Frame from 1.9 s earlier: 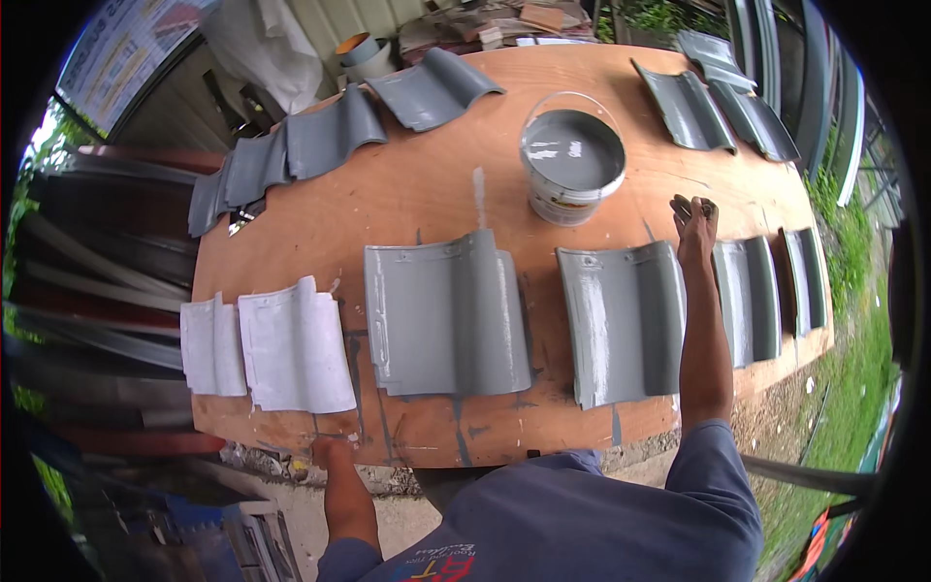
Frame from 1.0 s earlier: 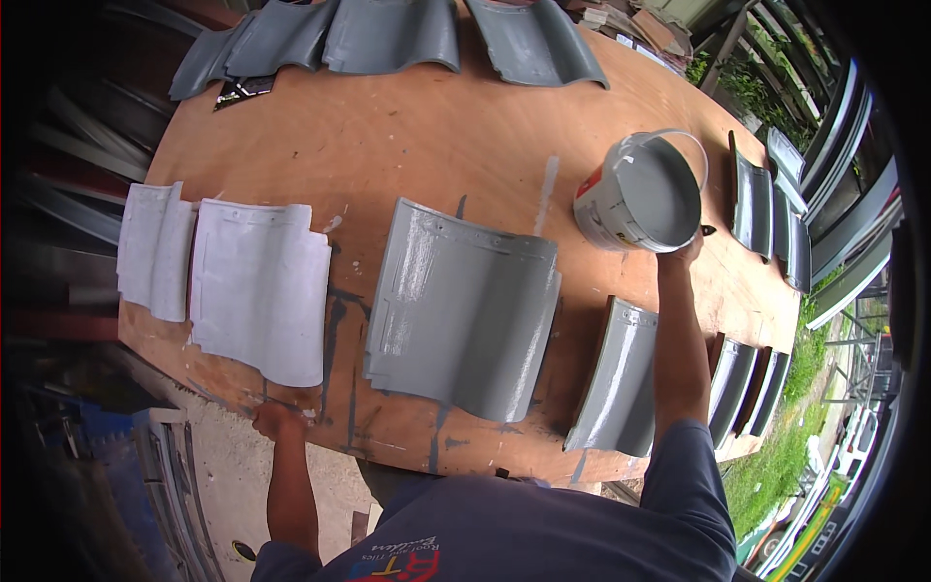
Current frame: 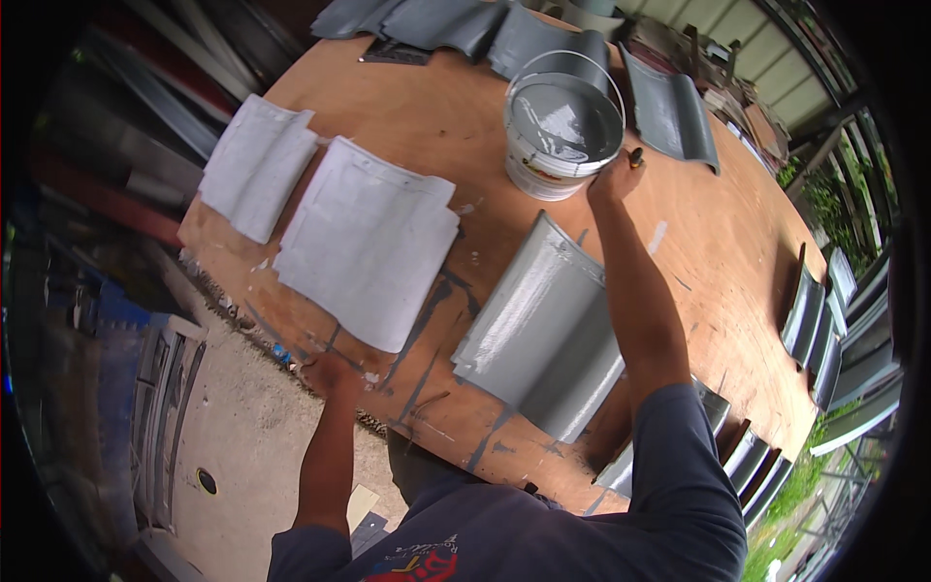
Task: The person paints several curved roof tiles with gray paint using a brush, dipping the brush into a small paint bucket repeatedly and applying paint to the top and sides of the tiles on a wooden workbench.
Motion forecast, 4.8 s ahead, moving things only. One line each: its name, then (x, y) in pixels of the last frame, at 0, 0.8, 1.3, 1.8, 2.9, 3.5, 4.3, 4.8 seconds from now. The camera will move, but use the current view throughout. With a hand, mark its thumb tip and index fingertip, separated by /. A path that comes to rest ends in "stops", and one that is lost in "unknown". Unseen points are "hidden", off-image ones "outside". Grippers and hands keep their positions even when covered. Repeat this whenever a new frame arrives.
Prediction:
yellow-handled paintbrush: (636, 159) (712, 434) (782, 478) (708, 430) (435, 548) (405, 398) (561, 97) (568, 113)
left hand: (304, 364)/(309, 372) (310, 353)/(315, 360) (309, 350)/(314, 359) (309, 352)/(316, 361) (240, 298)/(246, 300) (263, 291)/(257, 288) (253, 309)/(252, 302) (249, 312)/(246, 308)
right hand: (623, 146)/(625, 152) (726, 461)/(739, 404) (802, 498)/(781, 468) (739, 448)/(726, 433) (443, 578)/(465, 546) (405, 423)/(442, 390) (553, 85)/(566, 101) (571, 97)/(579, 115)

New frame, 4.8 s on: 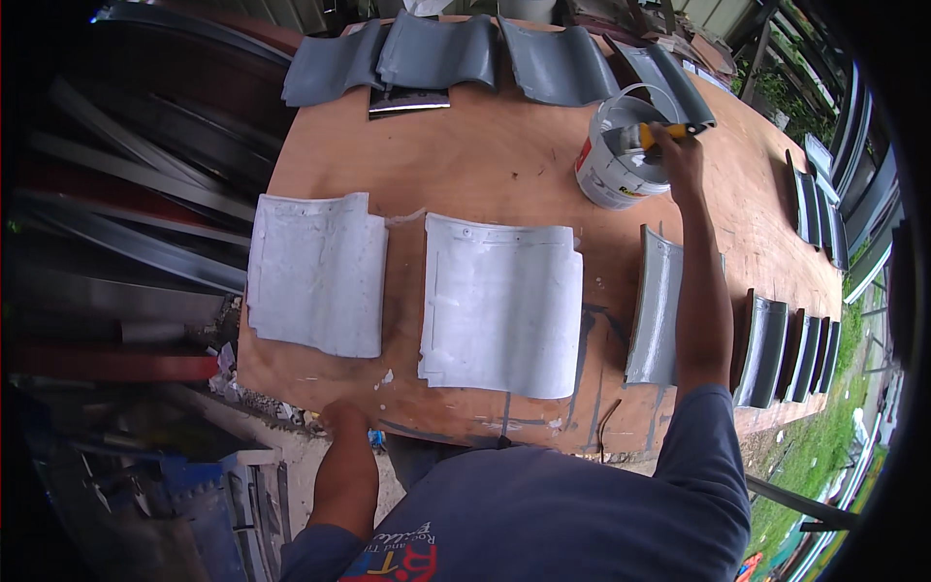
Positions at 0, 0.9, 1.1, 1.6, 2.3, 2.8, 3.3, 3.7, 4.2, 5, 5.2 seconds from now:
yellow-handled paintbrush: (650, 135) (473, 218) (511, 237) (471, 218) (471, 232) (460, 231) (461, 224) (510, 229) (546, 219) (527, 206) (519, 202)
left hand: (357, 420)/(349, 417) (345, 419)/(347, 427) (337, 426)/(344, 430) (343, 422)/(342, 429) (343, 416)/(342, 427) (340, 417)/(339, 429) (335, 419)/(344, 425) (340, 415)/(344, 424) (349, 421)/(345, 429) (349, 416)/(343, 431) (348, 414)/(336, 430)
right hand: (656, 123)/(655, 133) (476, 212)/(481, 214) (514, 220)/(521, 222) (470, 209)/(475, 213) (474, 237)/(470, 222) (471, 235)/(467, 222) (460, 225)/(463, 217) (506, 225)/(512, 220) (535, 218)/(540, 218) (519, 199)/(529, 195) (515, 196)/(523, 192)

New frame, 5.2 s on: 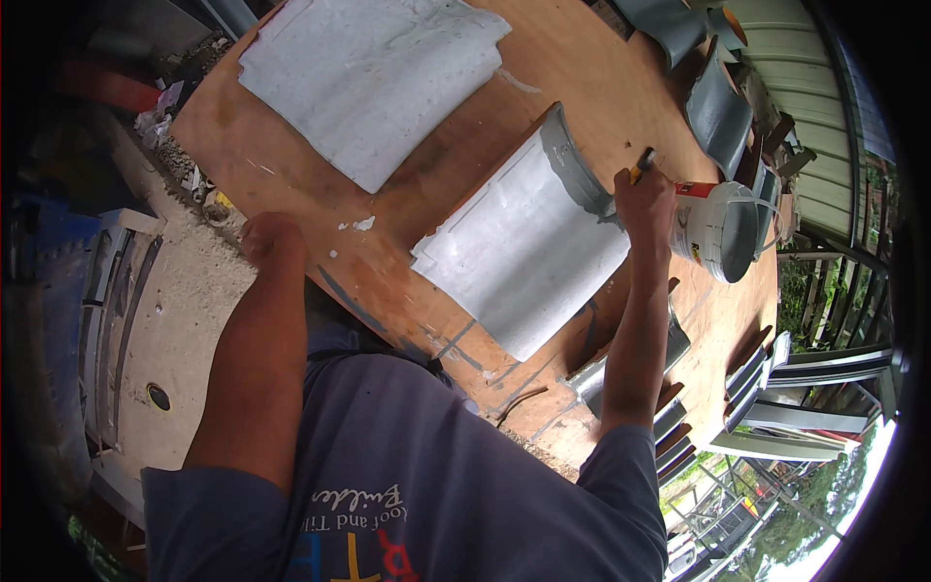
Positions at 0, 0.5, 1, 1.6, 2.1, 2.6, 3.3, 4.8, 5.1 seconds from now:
yellow-handled paintbrush: (633, 179) (646, 173) (676, 258) (649, 254) (635, 279) (764, 283) (755, 276) (520, 214) (498, 242)
left hand: (269, 226)/(244, 237) (268, 224)/(240, 240) (268, 224)/(251, 237) (263, 223)/(246, 228) (278, 229)/(261, 227) (274, 238)/(271, 233) (272, 229)/(256, 227) (263, 252)/(261, 238) (260, 251)/(258, 237)
right hand: (638, 173)/(642, 176) (638, 168)/(645, 170) (682, 246)/(682, 247) (648, 261)/(655, 252) (628, 285)/(639, 273) (771, 279)/(764, 279) (766, 286)/(758, 275) (514, 226)/(525, 209) (496, 251)/(503, 231)

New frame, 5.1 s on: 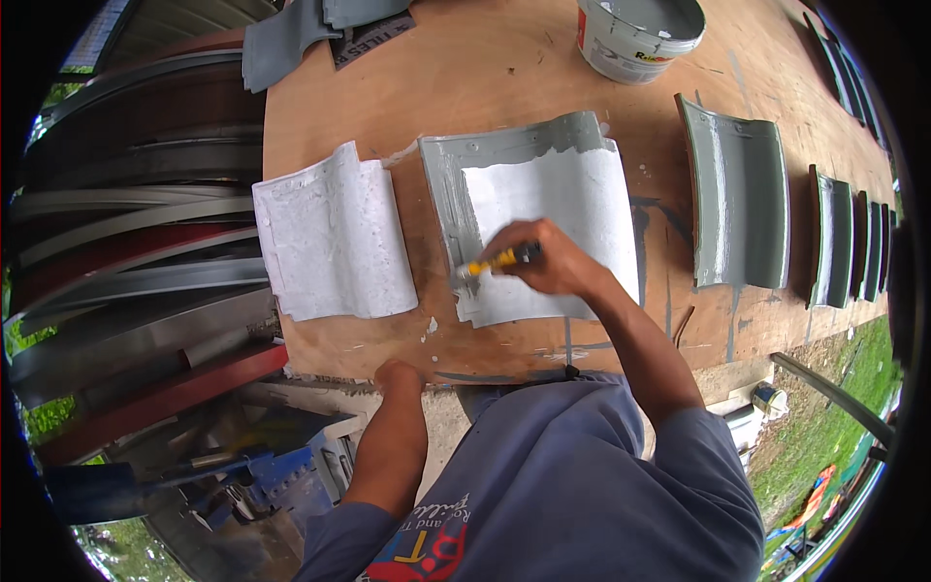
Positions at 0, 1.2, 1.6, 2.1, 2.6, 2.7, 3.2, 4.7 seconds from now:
yellow-handled paintbrush: (492, 263) (483, 187) (489, 233) (500, 296) (514, 354) (524, 350) (494, 342) (510, 340)
left hand: (414, 388)/(407, 380) (416, 386)/(411, 379) (409, 377)/(407, 379) (415, 376)/(408, 374) (412, 365)/(400, 374) (417, 360)/(400, 370) (423, 366)/(414, 368) (397, 365)/(407, 368)
right hand: (500, 269)/(483, 255) (489, 213)/(480, 197) (500, 242)/(491, 226) (512, 300)/(498, 289) (536, 359)/(505, 344) (535, 358)/(510, 345) (505, 347)/(488, 335) (530, 341)/(497, 335)

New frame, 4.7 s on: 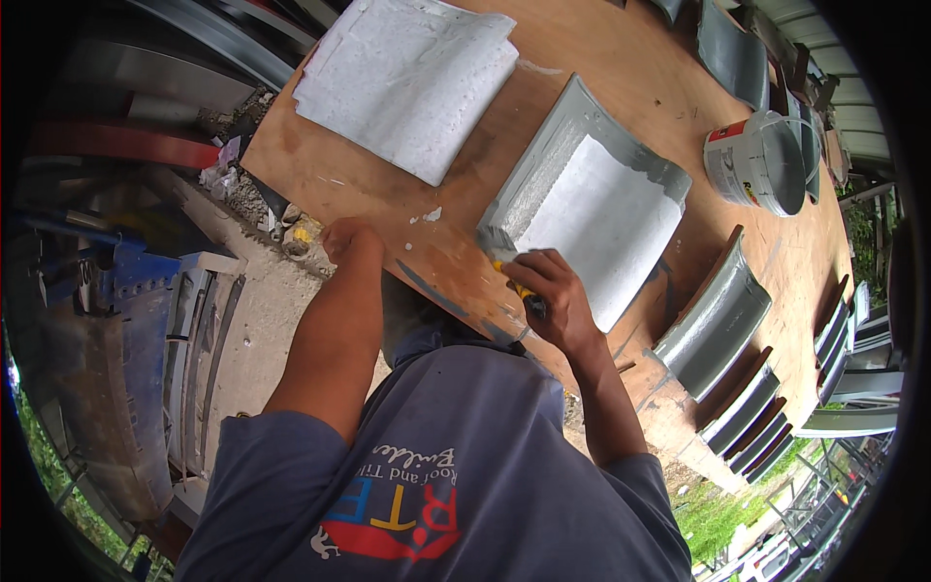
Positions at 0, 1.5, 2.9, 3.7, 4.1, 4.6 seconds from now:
yellow-handled paintbrush: (512, 279) (813, 183) (569, 221) (576, 215) (571, 230) (572, 185)
left hand: (328, 237)/(335, 246) (344, 253)/(337, 249) (336, 242)/(310, 254) (332, 241)/(320, 255) (334, 243)/(318, 258) (332, 254)/(314, 269)
right hand: (525, 292)/(509, 266) (817, 178)/(809, 183) (575, 237)/(575, 218) (578, 228)/(576, 209) (575, 240)/(575, 221) (578, 197)/(579, 180)

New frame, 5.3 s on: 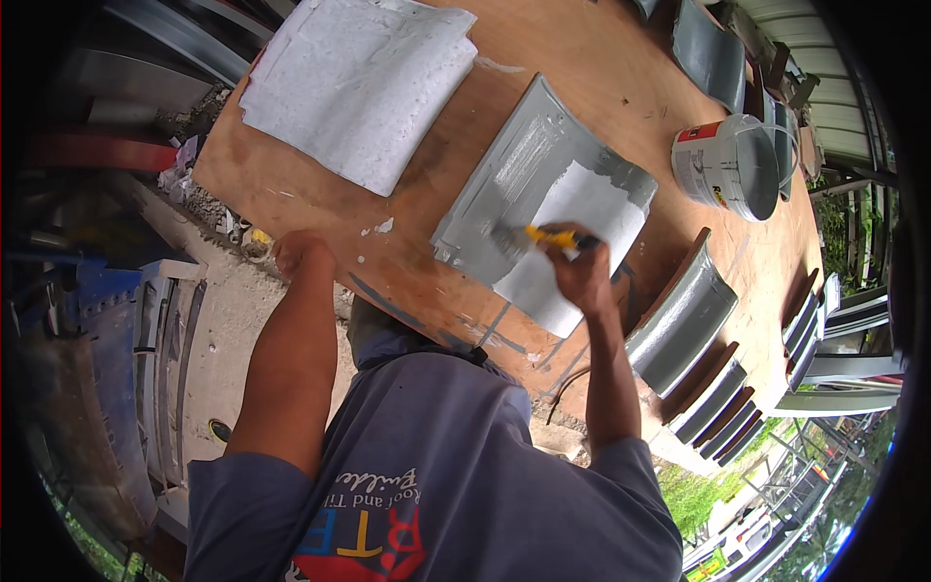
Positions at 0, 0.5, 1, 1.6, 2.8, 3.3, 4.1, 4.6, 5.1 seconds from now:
yellow-handled paintbrush: (541, 237) (562, 183) (597, 137) (507, 274) (590, 193) (535, 291) (547, 264) (546, 257) (597, 184)
left hand: (292, 245)/(277, 260) (290, 250)/(278, 263) (332, 255)/(316, 246) (339, 236)/(328, 225) (303, 251)/(287, 249) (302, 252)/(275, 256) (297, 249)/(281, 256) (303, 242)/(280, 250) (301, 256)/(272, 252)
right hand: (545, 241)/(547, 228) (571, 196)/(573, 180) (589, 149)/(598, 135) (511, 289)/(511, 267) (597, 206)/(595, 194) (528, 298)/(532, 288) (537, 272)/(541, 262) (546, 258)/(550, 247) (594, 189)/(598, 181)

